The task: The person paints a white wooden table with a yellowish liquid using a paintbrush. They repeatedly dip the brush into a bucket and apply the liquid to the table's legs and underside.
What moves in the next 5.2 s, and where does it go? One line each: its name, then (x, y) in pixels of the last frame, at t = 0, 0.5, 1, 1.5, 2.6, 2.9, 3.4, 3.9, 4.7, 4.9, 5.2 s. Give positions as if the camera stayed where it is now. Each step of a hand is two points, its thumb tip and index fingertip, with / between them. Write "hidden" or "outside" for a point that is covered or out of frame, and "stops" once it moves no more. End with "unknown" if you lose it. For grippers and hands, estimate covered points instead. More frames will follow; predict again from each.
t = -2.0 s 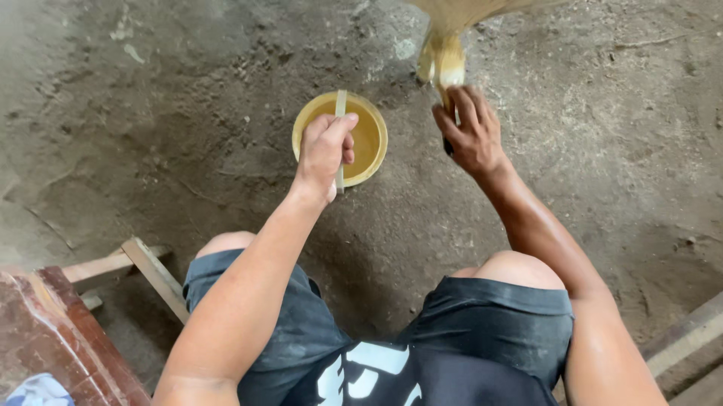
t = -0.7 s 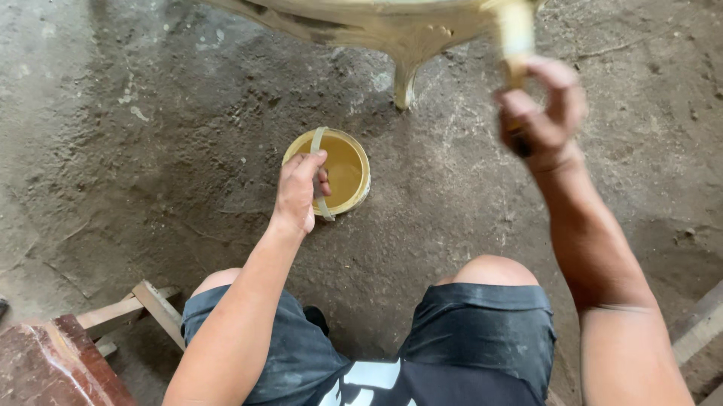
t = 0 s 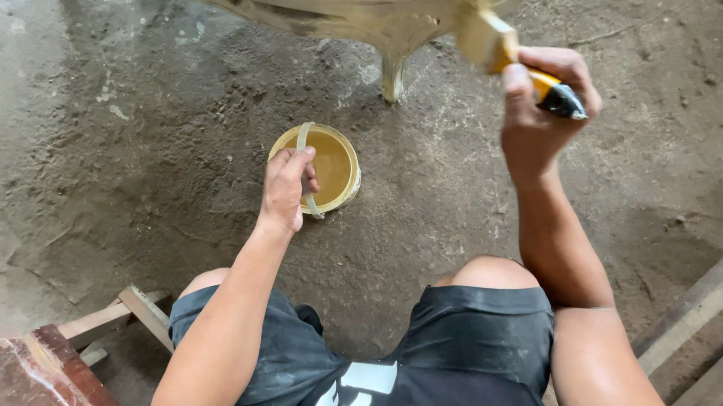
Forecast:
small plastic paint bucket with handle: (315, 169) (318, 163) (323, 166) (336, 169) (315, 161) (316, 162) (316, 161) (321, 162) (327, 166) stops
paintbrush with yellow and black handle: (515, 63) (457, 44) (481, 90) (434, 108) (414, 101) (379, 128) (415, 109) (430, 107) (437, 79) (512, 78) (432, 93)
right hand: (510, 66)/(514, 52) (459, 54)/(460, 40) (479, 103)/(483, 93) (431, 105)/(430, 99) (412, 119)/(406, 116) (382, 141)/(379, 131) (410, 121)/(409, 114) (440, 104)/(440, 100) (446, 75)/(444, 72) (528, 84)/(529, 78) (448, 89)/(447, 89)

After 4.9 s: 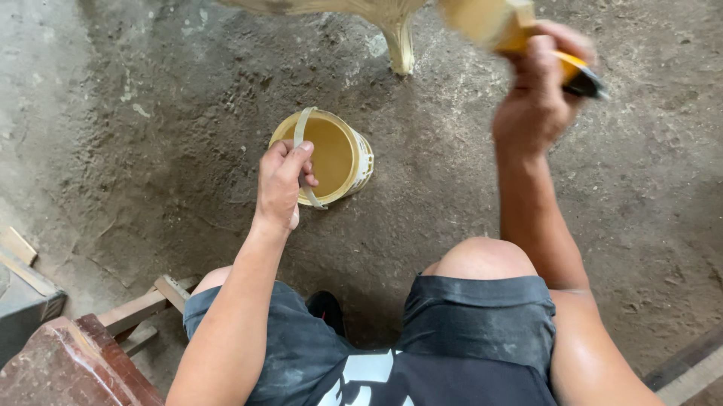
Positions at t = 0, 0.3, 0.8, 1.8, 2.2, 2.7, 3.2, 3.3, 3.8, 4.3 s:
small plastic paint bucket with handle: (321, 158) (324, 157) (317, 158) (316, 156) (312, 157) (306, 152) (305, 148) (306, 149) (302, 150) (298, 153)
paintbrush with yellow and black handle: (523, 43) (423, 69) (512, 18) outside (380, 48) (292, 152) (330, 151) (341, 153) (357, 162) (360, 175)
left hand: (305, 143)/(307, 152) (306, 141)/(307, 149) (303, 142)/(305, 152) (304, 141)/(305, 149) (286, 158)/(275, 158) (268, 150)/(263, 143) (274, 135)/(276, 134) stops
right hand: (543, 48)/(545, 40) (443, 63)/(442, 64) (535, 5)/(520, 20) outside (395, 69)/(392, 61) (303, 155)/(298, 147) (325, 150)/(335, 145) (338, 148)/(348, 142) (361, 156)/(368, 154) (374, 176)/(381, 170)

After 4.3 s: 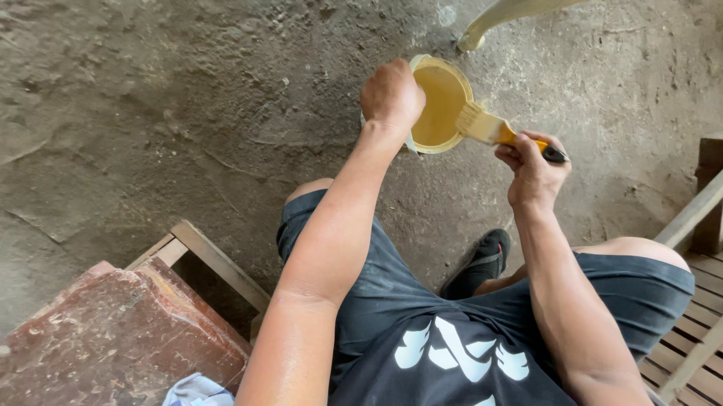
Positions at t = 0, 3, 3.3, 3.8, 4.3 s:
small plastic paint bucket with handle: (427, 105) (425, 107) (428, 107) (392, 65) (322, 27)
paintbrush with yellow and black handle: (505, 135) hidden (637, 4) (560, 82) (525, 72)
left hand: (409, 84)/(405, 82) (420, 91)/(413, 83) (437, 82)/(430, 83) (410, 42)/(417, 36) outside
right hand: (530, 137)/(532, 133) outside (651, 1)/outside (560, 91)/(561, 83) (520, 75)/(529, 65)

